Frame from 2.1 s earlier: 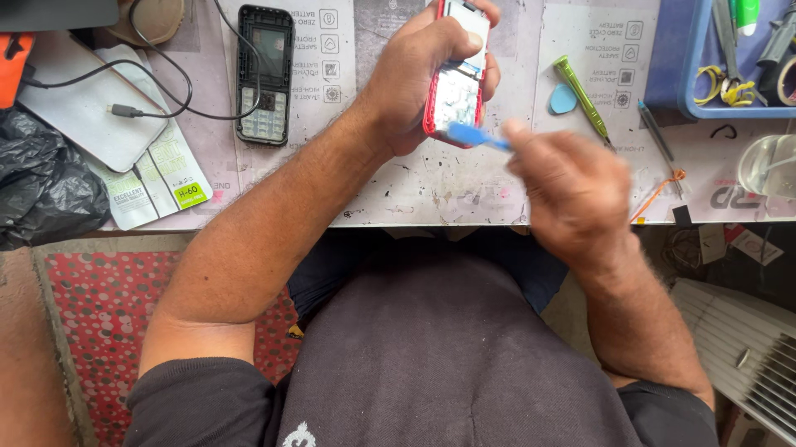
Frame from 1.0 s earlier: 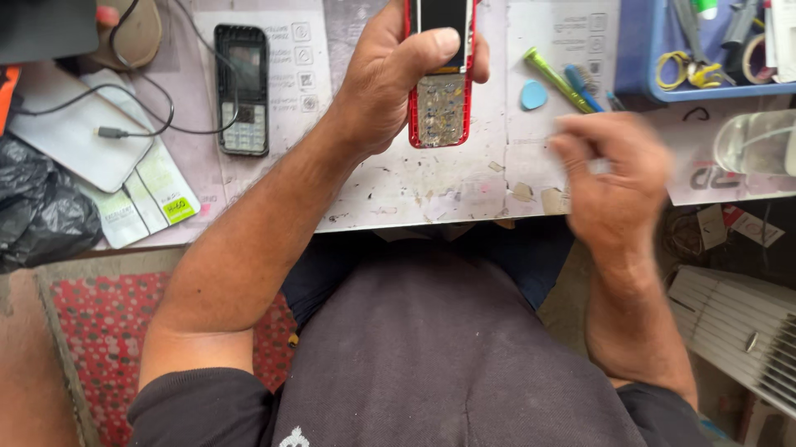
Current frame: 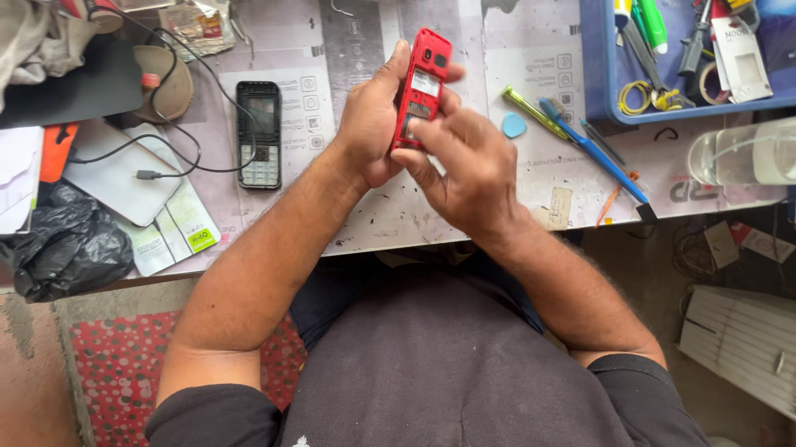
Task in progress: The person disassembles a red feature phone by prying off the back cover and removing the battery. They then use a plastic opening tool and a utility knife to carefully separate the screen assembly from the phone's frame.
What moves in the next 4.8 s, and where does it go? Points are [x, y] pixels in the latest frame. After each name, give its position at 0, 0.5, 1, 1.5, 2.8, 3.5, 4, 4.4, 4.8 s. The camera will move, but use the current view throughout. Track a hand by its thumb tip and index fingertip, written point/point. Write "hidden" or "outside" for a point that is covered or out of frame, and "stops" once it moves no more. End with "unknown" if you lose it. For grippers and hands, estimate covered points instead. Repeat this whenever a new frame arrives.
red feature phone: [422, 93] [417, 90] [432, 82] [457, 87] [465, 87] [472, 93] [475, 85] [476, 82] [477, 76]
left hand: [395, 43]/[456, 68] [390, 35]/[469, 64] [420, 53]/[447, 60] [443, 94]/[450, 78] [455, 106]/[457, 94] [453, 110]/[461, 96] [459, 116]/[461, 99] stops
right hand: [399, 150]/[417, 123] [449, 140]/[463, 124] [424, 140]/[435, 114] [476, 120]/[472, 112] [479, 115]/[482, 97] [489, 116]/[486, 100] [492, 111]/[492, 94] stops

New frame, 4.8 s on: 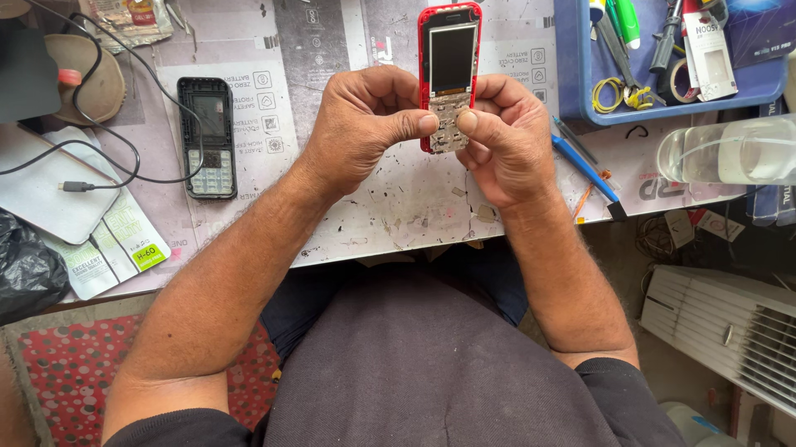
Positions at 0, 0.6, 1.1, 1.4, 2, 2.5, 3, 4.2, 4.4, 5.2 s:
red feature phone: [449, 79] [452, 83] [459, 80] [458, 80] [458, 80] [456, 81] [441, 100] [438, 101] [440, 101] [441, 92]
left hand: [436, 121]/[434, 108] [430, 114]/[439, 101] [437, 110]/[448, 110] [434, 109]/[441, 115] [431, 109]/[442, 109] [421, 96]/[447, 96] [423, 129]/[441, 89] [425, 130]/[444, 81] [429, 128]/[446, 85] [403, 122]/[443, 74]
right hand: [467, 118]/[467, 92] [466, 117]/[465, 94] [468, 116]/[474, 95] [465, 117]/[471, 96] [469, 116]/[473, 96] [481, 117]/[474, 87] [463, 134]/[464, 99] [442, 105]/[463, 63] [443, 106]/[470, 69] [436, 167]/[451, 134]

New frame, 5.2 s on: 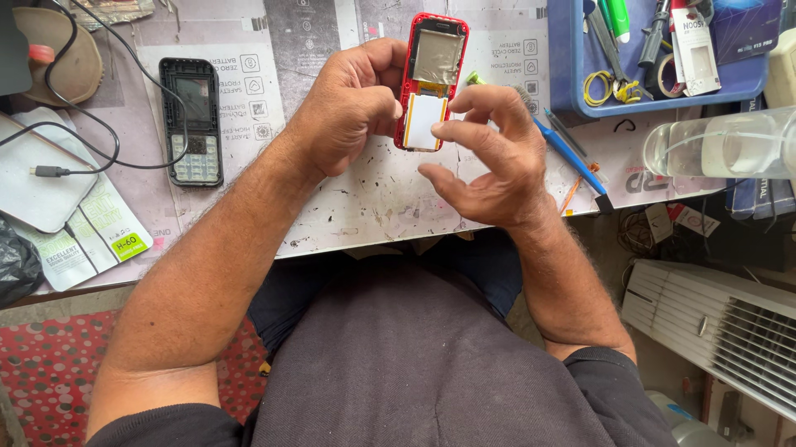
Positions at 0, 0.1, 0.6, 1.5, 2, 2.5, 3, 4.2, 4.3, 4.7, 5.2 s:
red feature phone: [430, 83] [432, 84] [416, 89] [416, 115] [415, 118] [421, 118] [425, 113] [419, 111] [419, 112] [423, 107] [416, 112]
thin gray foil sheet: [437, 57] [438, 58] [421, 63] [430, 90] [429, 93] [433, 95] [435, 92] [429, 85] stops
left hand: [392, 113]/[433, 66] [397, 105]/[434, 65] [413, 97]/[426, 67] [414, 115]/[436, 89] [414, 120]/[435, 98] [419, 121]/[438, 104] [416, 115]/[439, 87] [420, 108]/[428, 101] [422, 107]/[428, 103] [423, 102]/[434, 93] [426, 97]/[437, 86]
right hand: [425, 158]/[440, 126] [438, 142]/[458, 110] [579, 96]/[594, 89] [446, 121]/[442, 111] [446, 124]/[445, 116] [455, 115]/[456, 111] [451, 106]/[459, 104] [434, 104]/[439, 102] [434, 105]/[440, 99] [440, 90]/[449, 84] [446, 83]/[450, 81]

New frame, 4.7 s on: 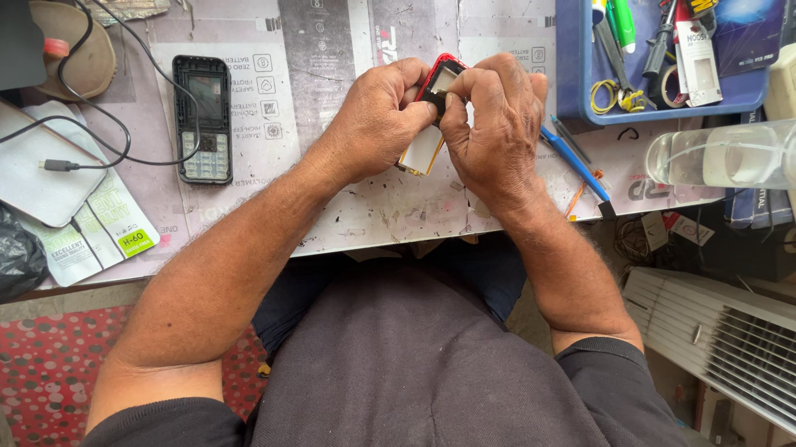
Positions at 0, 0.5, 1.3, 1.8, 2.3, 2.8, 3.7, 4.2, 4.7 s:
red feature phone: [432, 114] [425, 120] [423, 118] [420, 116] [410, 106] [411, 107] [413, 107] [412, 105] [417, 102]
thin gray foil sheet: [440, 89] [438, 93] [434, 94] [436, 84] [501, 59] [497, 52] hidden hidden hidden
left hand: [432, 110]/[443, 101] [435, 105]/[447, 94] [430, 101]/[436, 98] [424, 99]/[433, 95] [410, 83]/[420, 84] [409, 84]/[417, 82] [404, 82]/[409, 86] [404, 84]/[410, 89] [405, 82]/[430, 74]
right hand: [449, 98]/[458, 93] [456, 93]/[460, 91] [449, 91]/[458, 93] [456, 83]/[461, 89] [513, 62]/[509, 67] [511, 32]/[509, 15] unknown

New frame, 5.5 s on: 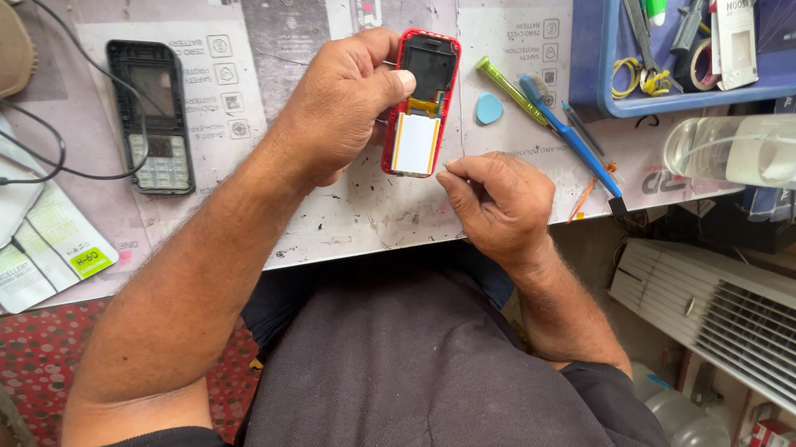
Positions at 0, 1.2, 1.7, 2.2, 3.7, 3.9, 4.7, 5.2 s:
red feature phone: [420, 103] [410, 107] [408, 117] [414, 115] [422, 118] [425, 118] [437, 118] [440, 129]
green utility knife: outside outside outside [694, 74] hidden [577, 173] stops
left hand: [411, 78]/[433, 65] [404, 87]/[422, 75] [403, 100]/[420, 81] [403, 99]/[427, 83] [405, 107]/[429, 87] [404, 108]/[434, 85] [414, 122]/[444, 97] [424, 146]/[431, 125]
right hand: [441, 173]/[458, 166] [592, 155]/[617, 148] unknown

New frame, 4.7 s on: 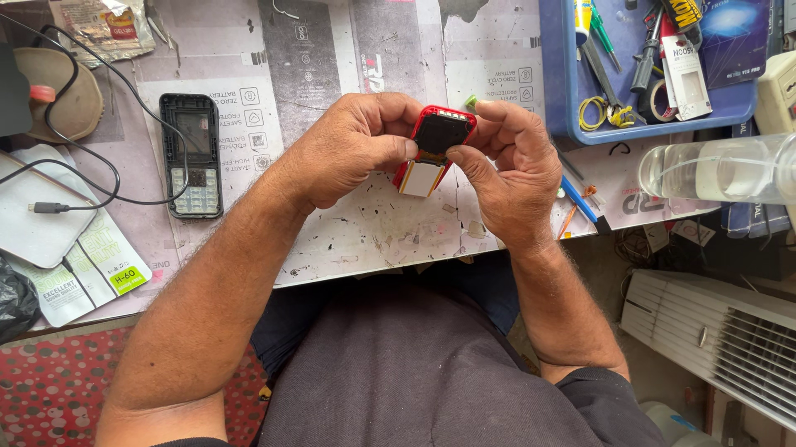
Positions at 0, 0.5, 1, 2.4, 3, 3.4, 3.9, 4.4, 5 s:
red feature phone: [433, 149] [435, 158] [434, 153] [426, 146] [426, 146] [422, 143] [410, 125] [412, 124] [410, 117]
green utility knife: [560, 192] [560, 192] [560, 192] [560, 192] [560, 192] [560, 192] [560, 192] [504, 165] [517, 175]
left hand: [413, 153]/[438, 131] [422, 172]/[427, 154] [424, 159]/[425, 150] [408, 118]/[431, 120] [408, 115]/[431, 120] [406, 110]/[434, 122] [400, 95]/[428, 103] [388, 80]/[433, 95] [389, 87]/[428, 87]
right hand: [450, 151]/[479, 108] [457, 154]/[484, 123] [456, 150]/[484, 114] [463, 136]/[473, 113] [462, 141]/[474, 127] [456, 145]/[470, 130] [545, 149]/[562, 135] [507, 175]/[516, 166] [513, 183]/[530, 134]

